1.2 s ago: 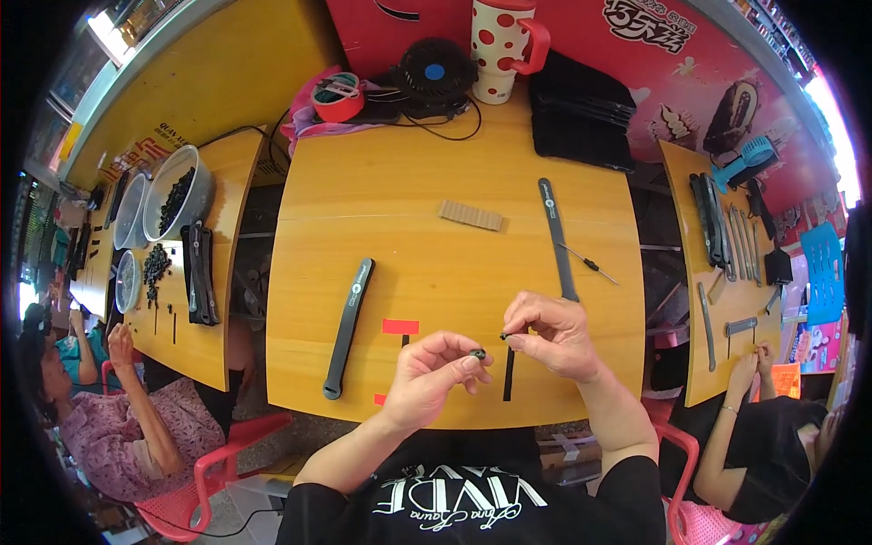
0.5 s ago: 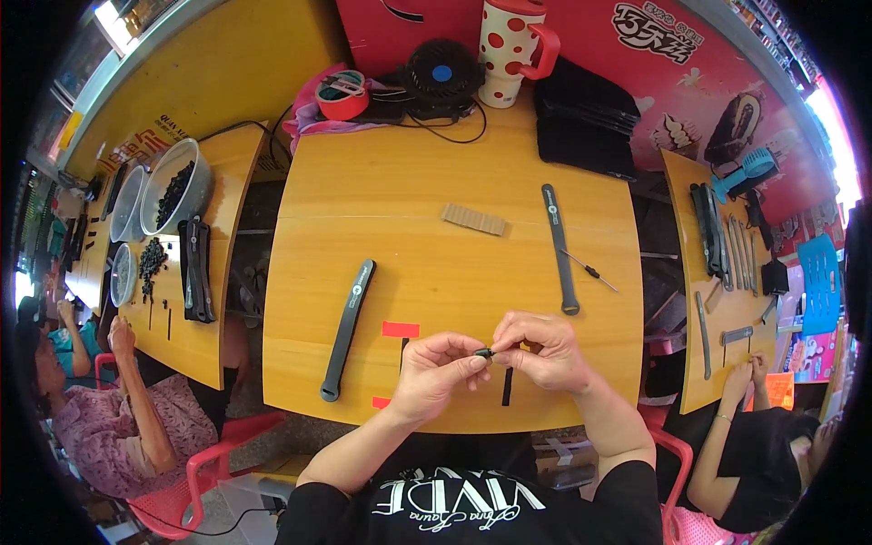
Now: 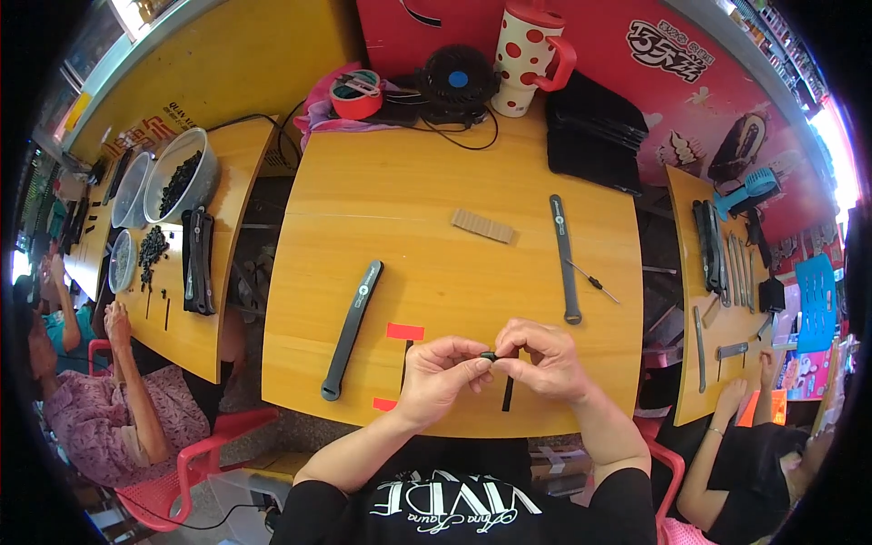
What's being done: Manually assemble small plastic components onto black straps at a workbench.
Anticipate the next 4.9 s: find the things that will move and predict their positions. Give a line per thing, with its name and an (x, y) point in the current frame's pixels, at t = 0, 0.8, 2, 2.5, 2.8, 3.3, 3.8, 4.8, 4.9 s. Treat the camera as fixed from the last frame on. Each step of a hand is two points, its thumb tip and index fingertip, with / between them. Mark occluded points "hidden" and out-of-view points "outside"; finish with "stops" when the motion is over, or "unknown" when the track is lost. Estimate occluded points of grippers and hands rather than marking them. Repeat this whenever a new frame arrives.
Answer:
small black plastic buckle piece: (486, 356) (488, 353) (486, 354) (485, 345) (484, 342) (483, 340) (471, 339) (481, 338) (481, 341)
tiny black plastic insert: (495, 358) (494, 357) (489, 356) (489, 346) (488, 342) (503, 334) (650, 258) (487, 334) (485, 337)
left hand: (483, 362)/(487, 351) (484, 358)/(491, 347) (478, 358)/(485, 349) (478, 352)/(480, 338) (475, 350)/(476, 334) (474, 346)/(477, 331) (463, 343)/(468, 331) (469, 340)/(482, 333) (471, 343)/(482, 337)
right hand: (501, 365)/(503, 359) (499, 361)/(501, 357) (505, 360)/(498, 347) (503, 348)/(495, 341) (497, 344)/(490, 336) (510, 339)/(511, 335) (647, 264)/(653, 260) (491, 336)/(489, 336) (491, 336)/(490, 337)

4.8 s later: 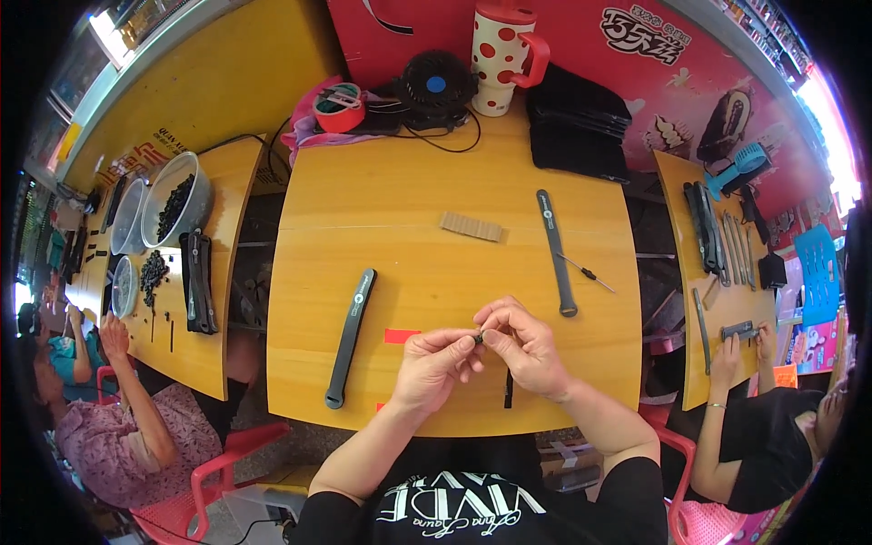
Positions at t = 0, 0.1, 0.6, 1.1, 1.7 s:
small black plastic buckle piece: (477, 338) (477, 340) (477, 342) (485, 354) (486, 358)
tiny black plastic insert: (482, 334) (481, 336) (481, 338) (489, 353) (488, 356)
left hand: (465, 340)/(478, 333) (467, 343)/(478, 337) (467, 341)/(476, 341) (476, 351)/(482, 353) (475, 352)/(483, 359)
right hand: (487, 335)/(485, 335) (487, 335)/(486, 337) (487, 338)/(490, 342) (494, 357)/(499, 357) (490, 363)/(498, 362)

